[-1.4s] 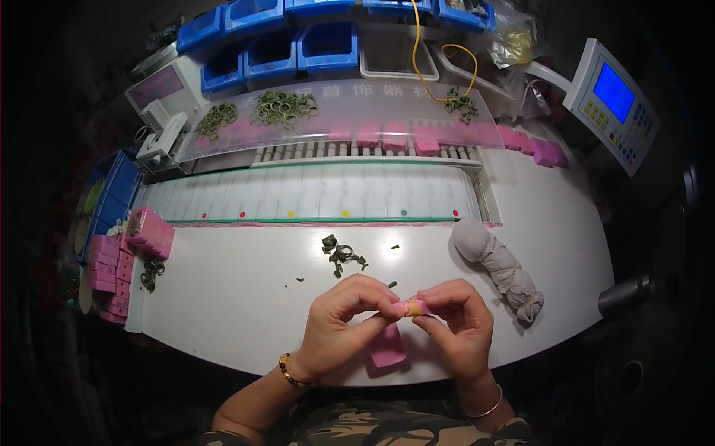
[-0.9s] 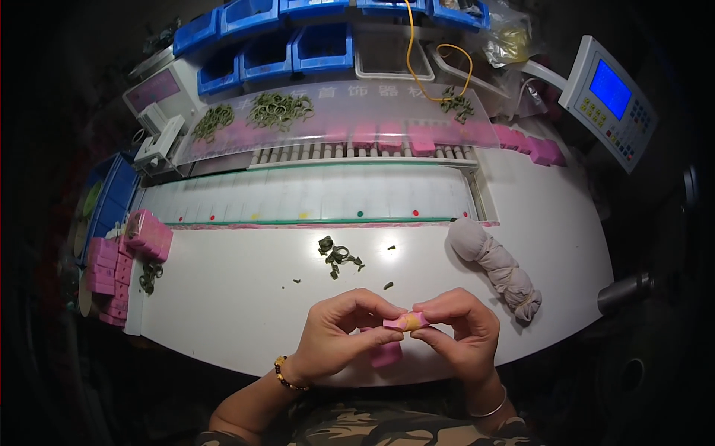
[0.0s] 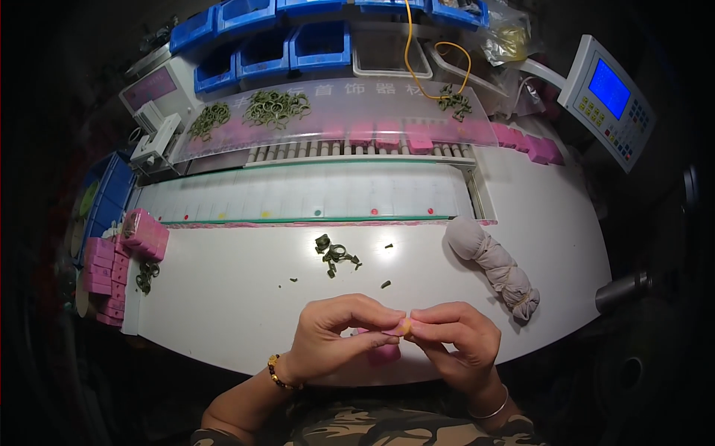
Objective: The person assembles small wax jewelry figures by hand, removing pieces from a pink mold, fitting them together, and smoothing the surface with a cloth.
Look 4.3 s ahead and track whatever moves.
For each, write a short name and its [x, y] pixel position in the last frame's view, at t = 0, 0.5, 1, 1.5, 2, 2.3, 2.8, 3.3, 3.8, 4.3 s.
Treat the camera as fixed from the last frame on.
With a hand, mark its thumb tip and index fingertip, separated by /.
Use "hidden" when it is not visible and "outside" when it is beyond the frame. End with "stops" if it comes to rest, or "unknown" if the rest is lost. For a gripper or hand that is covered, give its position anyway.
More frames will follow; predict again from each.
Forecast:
small pink mold core with yellow middle: [404, 329] [405, 310] [455, 244] [476, 241] [498, 226] [466, 243] [456, 270] [398, 341] [427, 335] [384, 362]
pink rubber mold block: [381, 345] [381, 345] [381, 345] [381, 345] [381, 345] [381, 345] [380, 339] [382, 326] [394, 333] [371, 325]
left hand: [389, 337]/[397, 318] [394, 335]/[411, 310] [397, 315]/[403, 286] [371, 309]/[374, 287] [372, 305]/[375, 283] [365, 316]/[368, 294] [383, 370]/[395, 335] [377, 341]/[363, 320] [400, 356]/[384, 325] [368, 339]/[354, 312]
right hand: [408, 337]/[412, 325] [392, 334]/[397, 294] [437, 264]/[446, 227] [470, 257]/[476, 236] [483, 239]/[504, 224] [459, 254]/[470, 237] [443, 291]/[459, 252] [388, 359]/[406, 317] [412, 353]/[432, 316] [373, 378]/[390, 337]

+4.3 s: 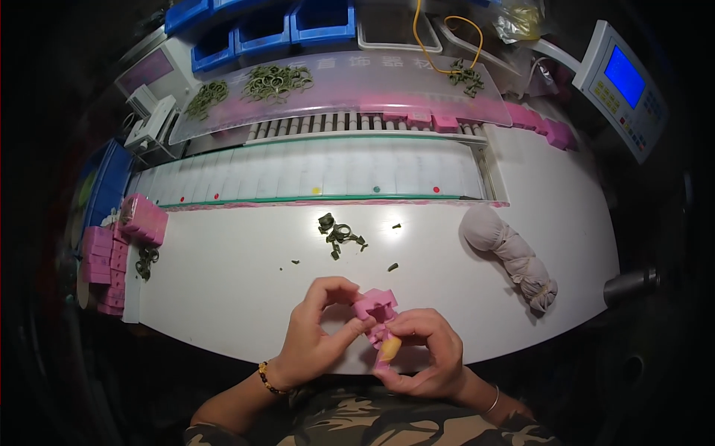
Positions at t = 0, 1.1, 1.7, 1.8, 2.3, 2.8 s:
small pink mold core with yellow middle: [388, 350] [386, 315] hidden hidden hidden hidden
left hand: [371, 325]/[357, 297] [395, 337]/[373, 306] [390, 352]/[405, 334] [388, 347]/[400, 332] [371, 321]/[359, 295] [377, 325]/[363, 289]
right hand: [376, 367]/[395, 324] [375, 330]/[393, 300] [378, 337]/[399, 300] [375, 344]/[395, 298] [383, 326]/[397, 298] [391, 328]/[403, 299]

